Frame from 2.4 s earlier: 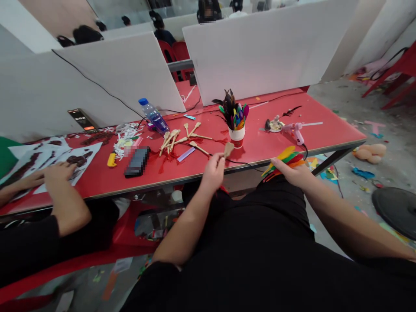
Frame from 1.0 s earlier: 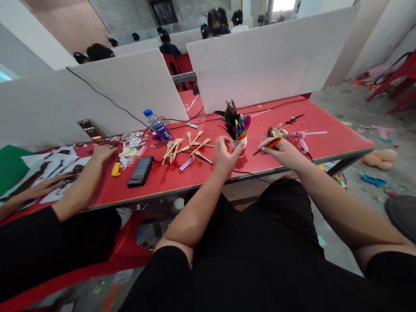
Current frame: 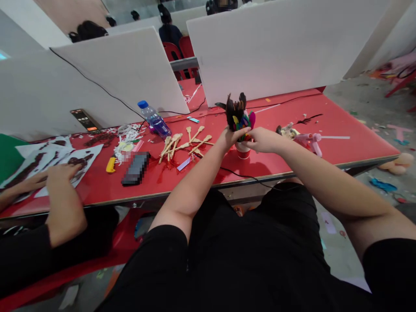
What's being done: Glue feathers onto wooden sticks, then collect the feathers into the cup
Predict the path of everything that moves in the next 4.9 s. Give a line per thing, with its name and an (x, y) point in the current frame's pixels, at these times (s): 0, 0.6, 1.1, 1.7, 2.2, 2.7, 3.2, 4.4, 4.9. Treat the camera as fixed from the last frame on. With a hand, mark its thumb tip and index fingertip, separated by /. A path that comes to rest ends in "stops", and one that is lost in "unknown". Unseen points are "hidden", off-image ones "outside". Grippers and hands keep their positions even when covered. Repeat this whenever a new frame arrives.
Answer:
green, magenta and pink feathers: hidden (231, 108) (246, 95) (268, 75) (253, 161) (231, 179) (234, 188) (195, 196) (197, 177)
wooden stick with red tassel: hidden hidden hidden (277, 113) (271, 183) (256, 192) (253, 190) (239, 169) (200, 145)
left hand: (250, 128)/(248, 124) (243, 140)/(246, 128) (248, 162)/(252, 143) (243, 164)/(250, 145) (238, 172)/(235, 175) (241, 178)/(230, 190) (248, 190)/(244, 196) (200, 197)/(196, 208) (205, 177)/(195, 190)
right hand: (244, 145)/(248, 147) (252, 139)/(252, 141) unknown

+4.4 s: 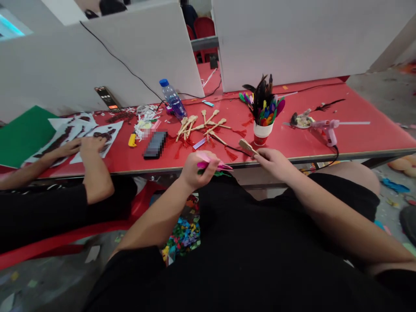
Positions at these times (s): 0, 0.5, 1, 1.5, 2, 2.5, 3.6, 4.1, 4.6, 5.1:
green, magenta and pink feathers: (213, 166) (214, 152) (255, 142) (251, 145) (260, 139) (293, 112) (266, 121) hidden hidden hidden
wooden stick with red tassel: (252, 151) (215, 126) (215, 126) (215, 126) (215, 126) (215, 126) (215, 126) (215, 126) (215, 126) hidden
green, yellow and purple feathers: hidden hidden hidden hidden hidden hidden hidden (250, 89) (272, 77) (239, 119)
left hand: (222, 162)/(215, 174) (224, 149)/(213, 162) (265, 150)/(256, 143) (268, 153)/(258, 150) (274, 145)/(262, 145) (275, 117)/(269, 102) (264, 113)/(268, 112) (266, 144)/(269, 134) (263, 146)/(263, 135) (250, 126)/(242, 128)
right hand: (252, 154)/(252, 160) (222, 151)/(217, 153) unknown

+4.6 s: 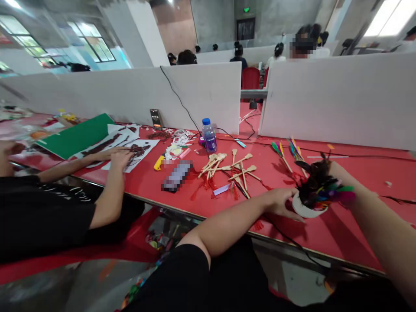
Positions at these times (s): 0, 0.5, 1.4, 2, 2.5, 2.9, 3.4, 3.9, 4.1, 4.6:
paper cup of feathers: (302, 205) (307, 214) stops
green, yellow and purple feathers: (330, 149) (286, 203) (269, 220) (251, 219) (251, 216) (254, 219) (252, 225) (225, 235) (229, 227) (252, 238)
wooden stick with red tassel: hidden (327, 237) (292, 242) (289, 224) (283, 229) (282, 228) (279, 231) (283, 220) (259, 189) (242, 192)
left hand: (304, 228)/(304, 209) (319, 252)/(294, 226) (303, 252)/(262, 246) (275, 257)/(238, 258) (268, 230)/(259, 237) (276, 238)/(265, 243) (277, 242)/(267, 252) (260, 262)/(244, 264) (256, 245)/(241, 253) (266, 252)/(250, 262)
right hand: (301, 160)/(302, 164) (364, 288)/(348, 262) (304, 268)/(293, 266) (305, 258)/(292, 254) (298, 263)/(292, 263) (296, 260)/(288, 260) (294, 261)/(287, 264) (293, 244)/(287, 246) (264, 217)/(260, 204) (251, 275)/(253, 270)

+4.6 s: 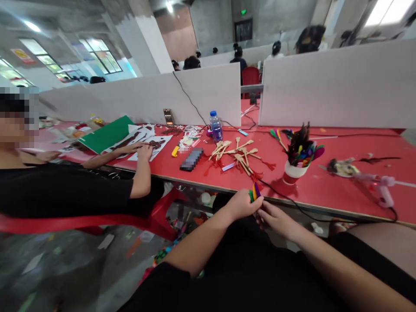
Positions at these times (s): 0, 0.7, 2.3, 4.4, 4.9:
paper cup of feathers: (293, 173) (293, 173) (295, 171) (276, 164) (292, 162)
green, yellow and purple feathers: (254, 192) (267, 202) (332, 158) hidden hidden
blue and yellow feathers: hidden hidden hidden (302, 131) (318, 110)
wooden stick with red tassel: hidden hidden hidden (302, 145) (320, 131)
left hand: (264, 196)/(252, 203) (276, 214)/(272, 214) (314, 164)/(308, 150) (288, 163)/(276, 157) (302, 161)/(293, 153)
right hand: (253, 208)/(255, 211) (268, 218)/(272, 220) (319, 155)/(316, 157) (301, 150)/(301, 148) (312, 136)/(316, 139)

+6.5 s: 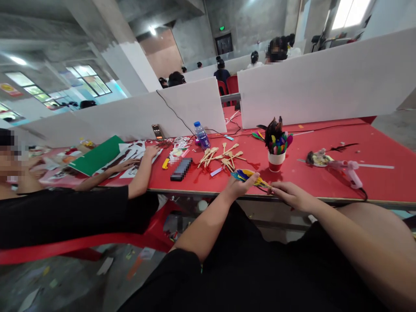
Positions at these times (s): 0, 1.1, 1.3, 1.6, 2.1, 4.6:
blue and yellow feathers: (247, 178) (220, 186) (218, 185) (228, 182) (261, 172) (286, 149)
wooden stick with red tassel: (274, 189) (274, 170) (263, 183) (237, 151) stops
left hand: (259, 173)/(256, 180) (231, 181)/(227, 189) (229, 178)/(227, 184) (240, 176)/(237, 183) (270, 178)/(262, 176) (286, 143)/(284, 139)
right hand: (269, 188)/(269, 195) (278, 175)/(279, 182) (266, 184)/(266, 186) (252, 165)/(248, 160) (260, 186)/(261, 187) (285, 151)/(283, 152)

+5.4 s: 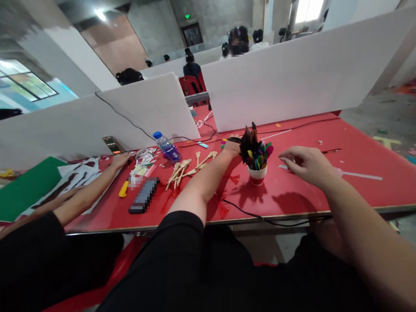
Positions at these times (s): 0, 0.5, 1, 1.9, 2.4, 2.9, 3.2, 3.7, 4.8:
green, magenta and yellow feathers: (236, 176) (239, 209) (239, 213) (257, 241) (262, 254) (269, 277) (271, 287) hidden (253, 188)
wooden stick with red tassel: (228, 163) (216, 175) (201, 248) (236, 280) (234, 306) outside outside (192, 198) (198, 190)
right hand: (280, 160)/(278, 161) (237, 205)/(236, 202) (244, 227)/(245, 230) (255, 253)/(256, 249) (271, 269)/(267, 270) (281, 291)/(281, 297) (283, 298)/(280, 303) unknown

